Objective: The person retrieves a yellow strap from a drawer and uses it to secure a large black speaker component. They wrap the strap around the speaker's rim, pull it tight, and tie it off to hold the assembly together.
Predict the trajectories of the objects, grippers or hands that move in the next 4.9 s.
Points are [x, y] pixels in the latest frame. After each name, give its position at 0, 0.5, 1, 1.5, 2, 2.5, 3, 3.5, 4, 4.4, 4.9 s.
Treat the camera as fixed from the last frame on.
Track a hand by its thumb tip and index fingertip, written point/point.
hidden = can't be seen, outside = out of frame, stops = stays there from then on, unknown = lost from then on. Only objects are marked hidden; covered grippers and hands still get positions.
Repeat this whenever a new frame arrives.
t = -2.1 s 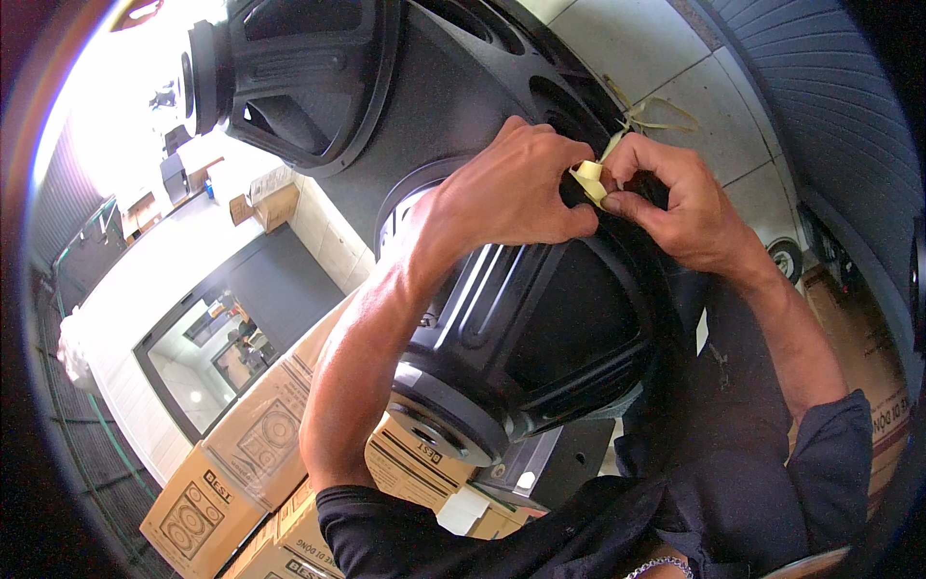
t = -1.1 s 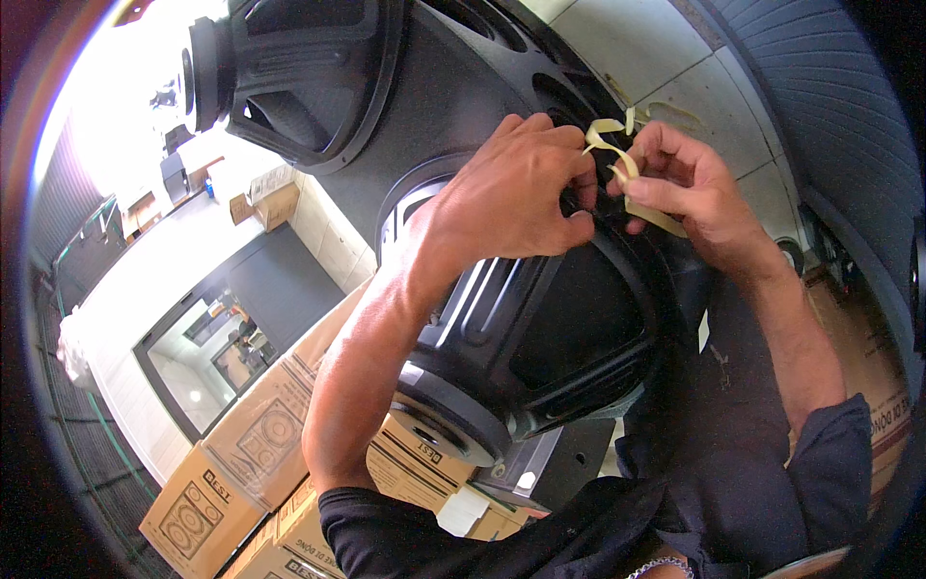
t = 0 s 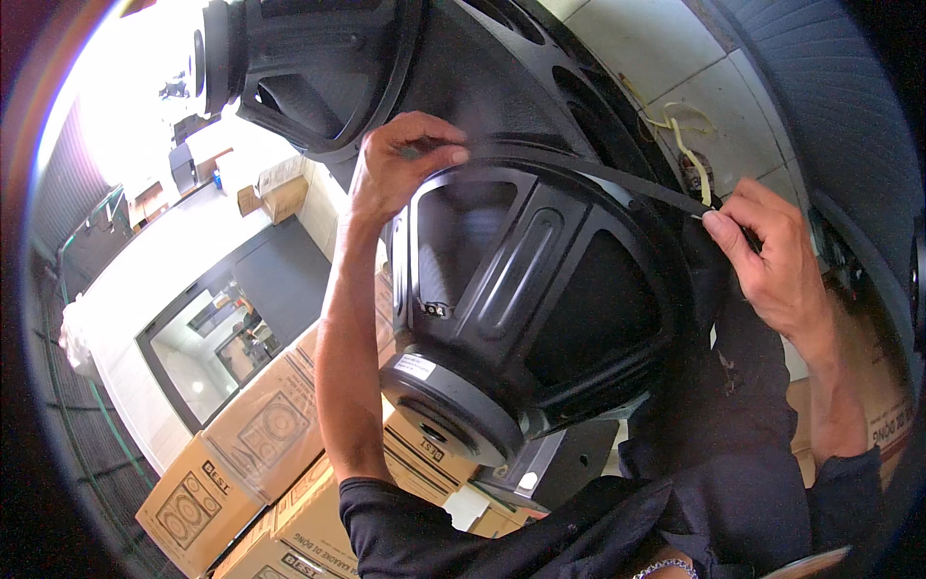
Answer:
black strip with yellow backing: [608, 174] [624, 185] [643, 210] [663, 245] [678, 270] [682, 296] [678, 321] [673, 335] [678, 327] [696, 339] [705, 368]
left hand: [462, 155]/[457, 140] [521, 156]/[520, 146] [559, 169]/[560, 157] [595, 185]/[597, 178] [627, 211]/[630, 201] [648, 234]/[653, 227] [654, 249]/[665, 248] [662, 254]/[668, 233] [341, 156]/[323, 148] [691, 366]/[692, 339] [703, 330]/[705, 326]
right hand: [713, 219]/[724, 225] [707, 231]/[715, 244] [697, 258]/[713, 283] [696, 292]/[708, 315] [701, 309]/[702, 340] [694, 331]/[687, 357] [681, 356]/[672, 379] [673, 365]/[665, 388] [687, 365]/[677, 374] [712, 380]/[709, 356] [711, 414]/[694, 397]

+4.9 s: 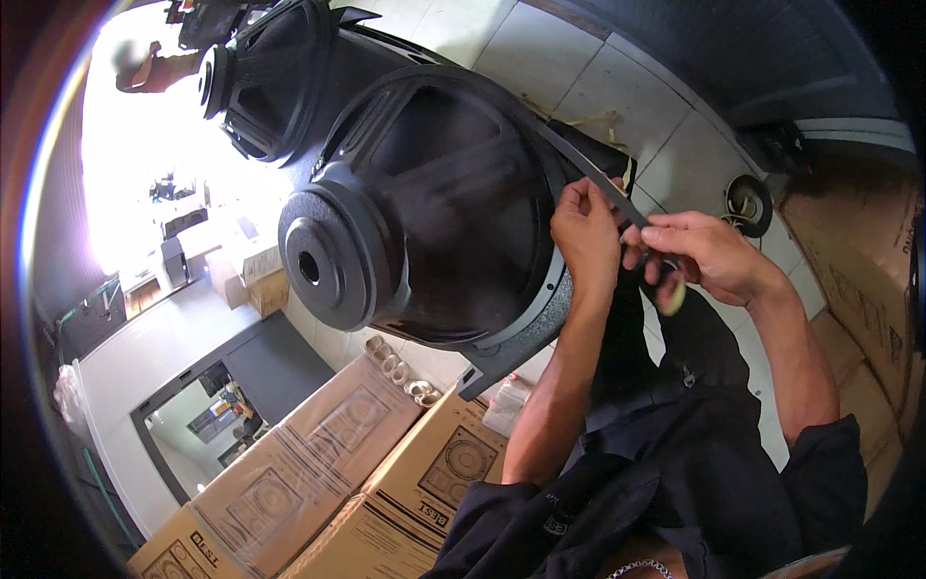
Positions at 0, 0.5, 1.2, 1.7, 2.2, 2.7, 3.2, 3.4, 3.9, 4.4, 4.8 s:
black strip with yellow backing: [619, 206] [611, 223] [606, 226] [583, 213] [574, 222] [566, 245] [562, 264] [558, 275] [545, 299] [531, 317] [518, 328]
left hand: [597, 175]/[605, 182] [633, 260]/[640, 263] [568, 293]/[567, 278] [509, 103]/[513, 94] [521, 121]/[526, 116] [544, 156]/[548, 148] [553, 190]/[562, 180] [554, 203]/[565, 194] [557, 217]/[567, 209] [552, 241]/[561, 235] [547, 254]/[556, 249]
right hand: [647, 232]/[627, 240] [616, 228]/[616, 250] [625, 244]/[616, 268] [617, 265]/[608, 282] [603, 281]/[591, 297] [576, 309]/[568, 325] [564, 330]/[553, 341] [555, 339]/[545, 347] [530, 354]/[521, 369] [511, 371]/[498, 375] [498, 376]/[484, 377]

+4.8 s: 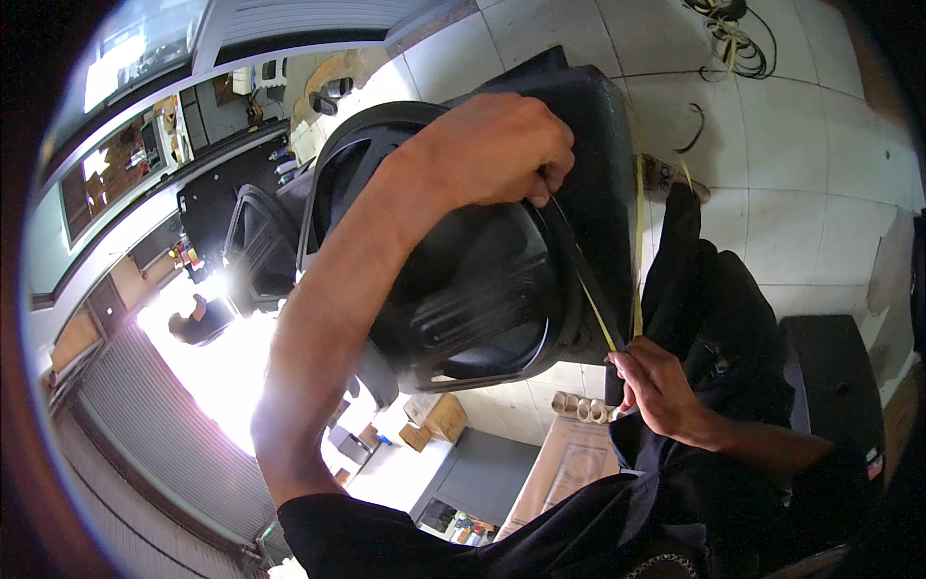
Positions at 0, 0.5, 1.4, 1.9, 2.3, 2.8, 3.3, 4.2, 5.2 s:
black strip with yellow backing: [590, 289] [587, 310] [577, 351] [553, 365] [547, 368] [555, 375] [530, 385] [543, 359] [568, 332]
left hand: [537, 192]/[539, 179] [544, 181]/[548, 159] [549, 212]/[556, 193] [567, 226]/[575, 219] [576, 243]/[594, 225] [575, 259]/[593, 248] [576, 288]/[595, 275] [596, 298]/[603, 294] [547, 333]/[540, 315]
right hand: [621, 357]/[614, 367] [602, 365]/[592, 375] [585, 407]/[571, 414] [545, 408]/[532, 410] [536, 408]/[523, 405] [548, 422]/[535, 420] [497, 440]/[497, 426] [513, 379]/[526, 359] [569, 333]/[584, 326]

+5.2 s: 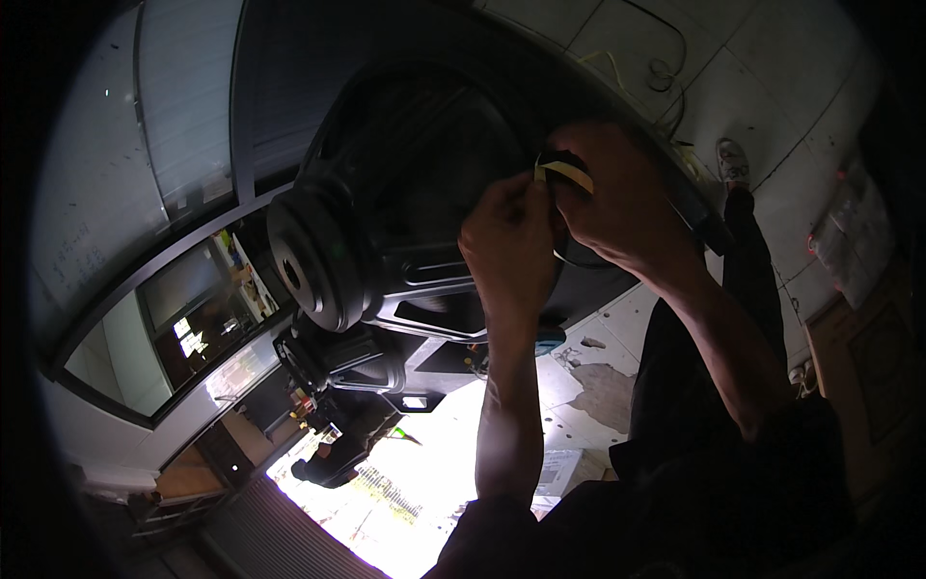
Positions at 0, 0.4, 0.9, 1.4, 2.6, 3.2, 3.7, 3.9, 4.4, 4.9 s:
black strip with yellow backing: [561, 171] [551, 171] [545, 178] [552, 216] [559, 221] [552, 192] [552, 180] [646, 264] [718, 275] [675, 463]
left hand: [537, 183]/[531, 183] [540, 189]/[527, 194] [530, 184]/[528, 190] [530, 177]/[509, 174] [534, 156]/[521, 145] [543, 165]/[534, 136] [545, 166]/[539, 136] [539, 174]/[537, 144] [637, 215]/[613, 179] [687, 469]/[676, 457]
right hand: [557, 165]/[562, 144] [551, 167]/[549, 147] [556, 166]/[546, 156] [555, 159]/[549, 148] [560, 245]/[554, 268] [541, 195]/[547, 231] [523, 239]/[540, 252] [529, 334]/[548, 331] [718, 335]/[705, 281] [724, 467]/[672, 467]

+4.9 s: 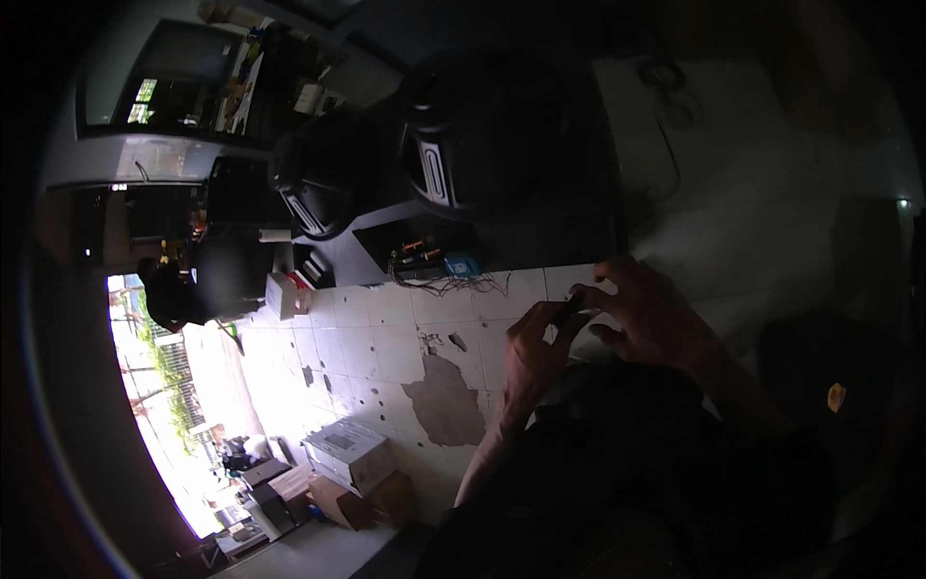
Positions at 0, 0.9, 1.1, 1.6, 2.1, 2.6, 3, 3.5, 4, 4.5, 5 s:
black strip with yellow backing: [573, 304] [377, 472] [354, 467] [358, 386] [299, 433] [344, 462] [327, 422] [268, 383] [254, 332] [256, 298] [241, 291]
left hand: [577, 316]/[571, 307] [266, 538]/[252, 528] [230, 514]/[213, 507] [189, 377]/[185, 363] [181, 451]/[173, 445] [180, 427]/[168, 420] [192, 373]/[181, 357] [262, 398]/[272, 382] [237, 339]/[251, 312] [212, 293]/[216, 285] [245, 292]/[233, 275]
right hand: [600, 331]/[578, 288] [578, 337]/[568, 320] [586, 331]/[593, 313] [657, 506]/[670, 502] [453, 374]/[458, 360] [614, 465]/[621, 459] [570, 544]/[588, 527] [286, 401]/[284, 383] [266, 351]/[270, 346] [285, 334]/[299, 324] [241, 300]/[247, 299]

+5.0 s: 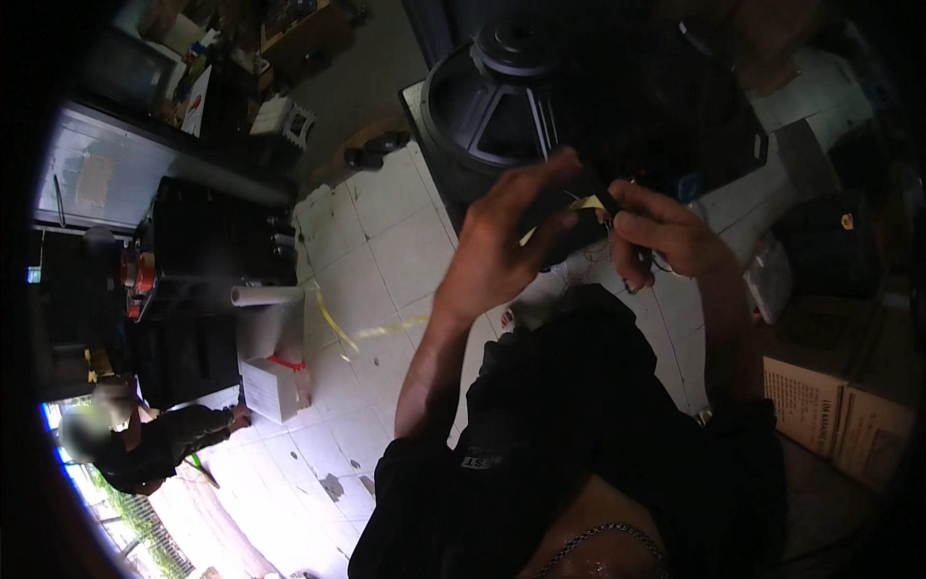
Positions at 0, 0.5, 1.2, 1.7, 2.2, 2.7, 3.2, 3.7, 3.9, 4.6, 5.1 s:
black strip with yellow backing: [582, 206] [622, 139] [606, 82] [544, 70] [477, 70] [450, 93] [464, 109] [453, 116] [450, 119] [449, 126] [457, 114]
left hand: [561, 221]/[556, 161] [577, 143]/[586, 134] [552, 122]/[551, 118] [496, 110]/[500, 107] [439, 121]/[441, 118] [410, 166]/[431, 156] [415, 161]/[411, 162] [464, 158]/[456, 165] [472, 160]/[458, 169] [476, 168]/[462, 175] [470, 160]/[458, 167]
right hand: [620, 213]/[601, 224] [656, 153]/[632, 151] [673, 61]/[648, 61] outside [452, 10]/outside [432, 61]/[440, 50] [430, 63]/[437, 52] [407, 66]/[415, 53] [403, 77]/[409, 65] [402, 83]/[409, 70] [411, 83]/[419, 71]

